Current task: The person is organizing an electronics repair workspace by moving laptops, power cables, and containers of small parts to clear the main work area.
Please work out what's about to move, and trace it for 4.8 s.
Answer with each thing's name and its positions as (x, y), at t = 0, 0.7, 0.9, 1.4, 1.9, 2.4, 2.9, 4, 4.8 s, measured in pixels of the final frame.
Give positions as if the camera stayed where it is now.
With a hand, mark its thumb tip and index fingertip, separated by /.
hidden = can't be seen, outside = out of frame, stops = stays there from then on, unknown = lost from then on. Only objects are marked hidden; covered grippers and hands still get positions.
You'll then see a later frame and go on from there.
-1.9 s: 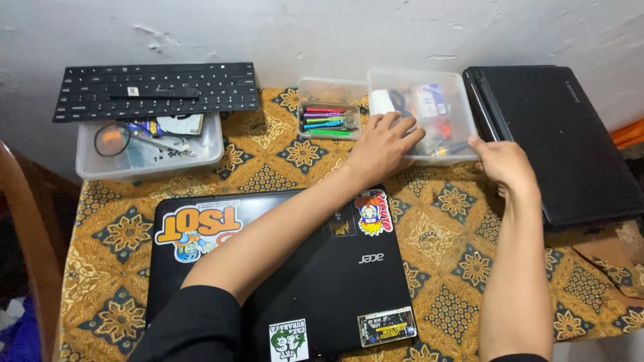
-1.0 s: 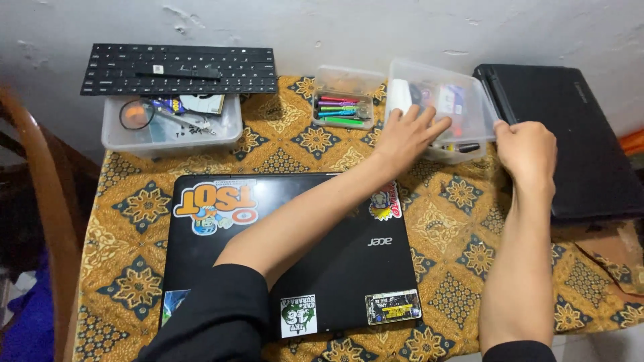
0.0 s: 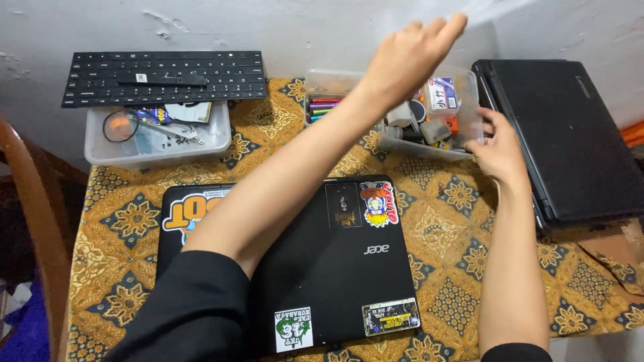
clear plastic container lid: (458, 45) (577, 85) (581, 128) (569, 122) stops
folded white tissue: (399, 116) (399, 116) (399, 116) (390, 86) (461, 68) (461, 61) stops
round metal screw tin: hidden hidden hidden hidden hidden hidden hidden (314, 143) (272, 124)
round blue MEN tin lid: hidden hidden hidden hidden hidden hidden hidden (314, 140) (272, 122)
left hand: (433, 42)/(451, 26) (372, 139)/(383, 121) (343, 163)/(354, 147) (324, 165)/(328, 152) (321, 164)/(326, 149) (316, 158)/(321, 143) (302, 148)/(310, 125) (321, 157)/(315, 118) (270, 140)/(265, 121)
right hand: (467, 144)/(479, 110) (631, 117)/(621, 122) (613, 150)/(615, 150) (402, 113)/(417, 98) (474, 111)/(482, 95) (425, 121)/(423, 104) (412, 125)/(421, 99) (327, 131)/(327, 121) (393, 123)/(390, 102)

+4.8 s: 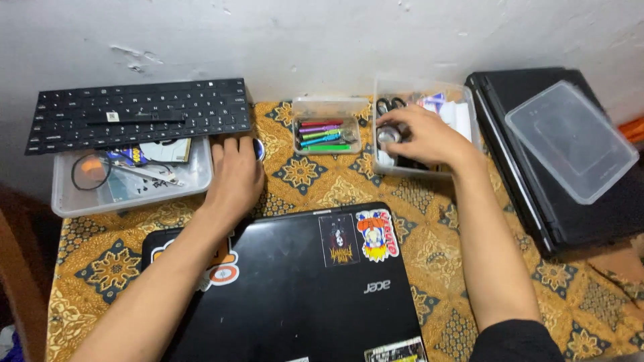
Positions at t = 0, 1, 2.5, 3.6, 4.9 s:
roll of black tape: (388, 136) (444, 108) (412, 139) stops
small clear box with purple label: (431, 103) (431, 103) (435, 107) (455, 134) (441, 109)
black-handled scissors: (390, 107) (420, 102) (402, 111) stops
left hand: (255, 168)/(248, 148) (261, 165)/(249, 149) (257, 159)/(252, 145) (263, 156)/(257, 125) (255, 160)/(249, 148)
right hand: (384, 143)/(381, 120) (452, 108)/(439, 90) (430, 124)/(442, 95) (507, 142)/(454, 84) (434, 126)/(443, 98)

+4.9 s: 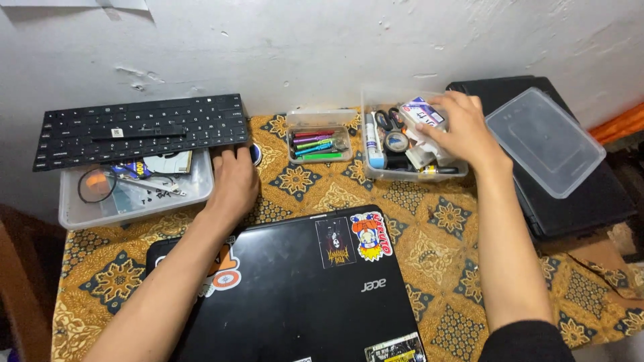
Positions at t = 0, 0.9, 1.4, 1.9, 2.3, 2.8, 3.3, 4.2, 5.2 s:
clear plastic tub of tools and supplies: (414, 137) (414, 137) (414, 137) (414, 137) (414, 137) (421, 134) (427, 127) (418, 126) (418, 126)
small white parts case: (420, 156) (423, 138) (366, 168) (314, 194) (313, 191) (310, 183) (318, 167) (314, 176) (314, 176)
small transparent case cover: hidden (423, 135) (366, 167) (314, 193) (315, 189) (362, 169) (363, 160) hidden (356, 175)
silver metal hinge bracket: (147, 185) (147, 185) (147, 185) (147, 185) (147, 185) (147, 185) (147, 185) hidden (158, 168)
left hand: (252, 171)/(246, 160) (262, 170)/(259, 142) (312, 198)/(306, 158) (304, 213)/(304, 183) (305, 211)/(302, 183) (303, 199)/(301, 171) (312, 185)/(307, 159) (169, 191)/(171, 177) (139, 200)/(140, 184)
right hand: (418, 134)/(425, 109) (422, 155)/(422, 124) (360, 188)/(360, 153) (314, 211)/(312, 184) (315, 203)/(310, 178) (374, 162)/(358, 147) (373, 146)/(363, 134) (342, 177)/(344, 172) (179, 170)/(180, 169)

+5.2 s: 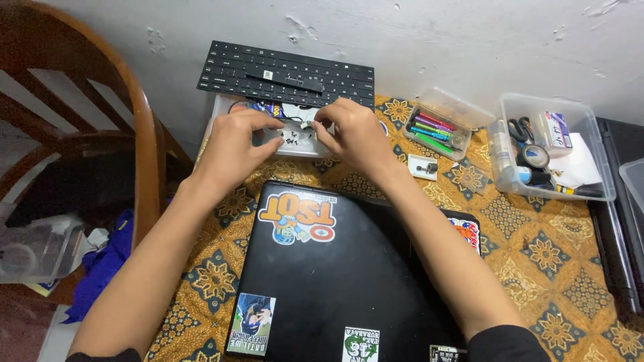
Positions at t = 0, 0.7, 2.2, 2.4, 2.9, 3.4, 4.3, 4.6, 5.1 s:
round metal screw tin: (374, 133) (374, 133) (364, 188) (360, 194) (350, 213) (346, 227) stops
round blue MEN tin lid: (374, 131) (374, 131) (364, 186) (361, 192) (359, 213) (414, 222) (402, 232) stops
thin black ring: (240, 109) (250, 110) (264, 117) stops
left hand: (277, 139)/(282, 125) (292, 142)/(297, 134) (362, 215)/(357, 171) (357, 220)/(356, 180) (352, 233)/(352, 196) (339, 252)/(347, 207) (265, 146)/(269, 137) (266, 146)/(270, 138) (274, 144)/(279, 138)
right hand: (317, 123)/(317, 122) (308, 145)/(303, 139) (356, 206)/(365, 173) (354, 212)/(365, 182) (357, 229)/(358, 194) (414, 214)/(403, 196) (325, 155)/(317, 151) (297, 148)/(294, 142) (298, 139)/(299, 139)

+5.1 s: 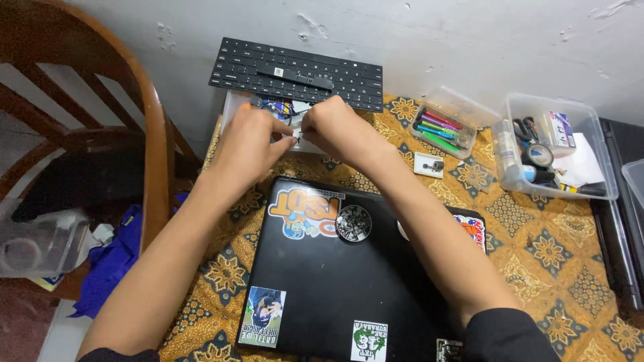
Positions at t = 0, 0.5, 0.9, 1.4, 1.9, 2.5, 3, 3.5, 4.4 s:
bunch of tiny black screws: (297, 137) (301, 135) (323, 169) (355, 218) (358, 224) hidden hidden hidden hidden
left hand: (285, 141)/(290, 135) (286, 140)/(289, 137) (290, 139)/(289, 136) (348, 219)/(348, 216) (331, 193)/(336, 189) (282, 139)/(285, 135) (273, 133)/(273, 133) (284, 139)/(286, 136) (288, 148)/(284, 148)
right hand: (307, 136)/(308, 136) (320, 139)/(318, 138) (338, 156)/(332, 156) (366, 221)/(360, 221) (380, 218)/(369, 216) (307, 142)/(302, 134) (299, 138)/(298, 140) (312, 143)/(307, 141) (376, 228)/(367, 228)

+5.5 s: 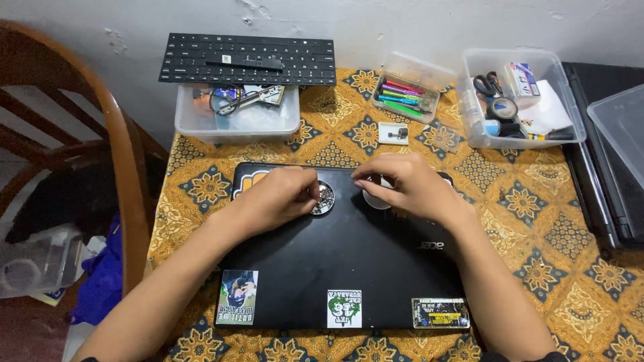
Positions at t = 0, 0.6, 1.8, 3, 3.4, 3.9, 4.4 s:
round metal screw tin: (319, 198) (319, 198) (341, 185) (340, 97) stops
round blue MEN tin lid: (378, 193) (380, 190) (343, 181) (340, 94) stops
left hand: (313, 202)/(311, 197) (311, 227)/(315, 165) (338, 204)/(348, 152) (339, 194)/(331, 145) (339, 191)/(329, 166) (234, 187)/(223, 159) (240, 205)/(218, 177)
right hand: (360, 183)/(349, 176) (385, 211)/(375, 172) (355, 203)/(334, 184) (347, 113)/(357, 89) (428, 172)/(427, 160) (468, 192)/(458, 169) (469, 215)/(486, 199)

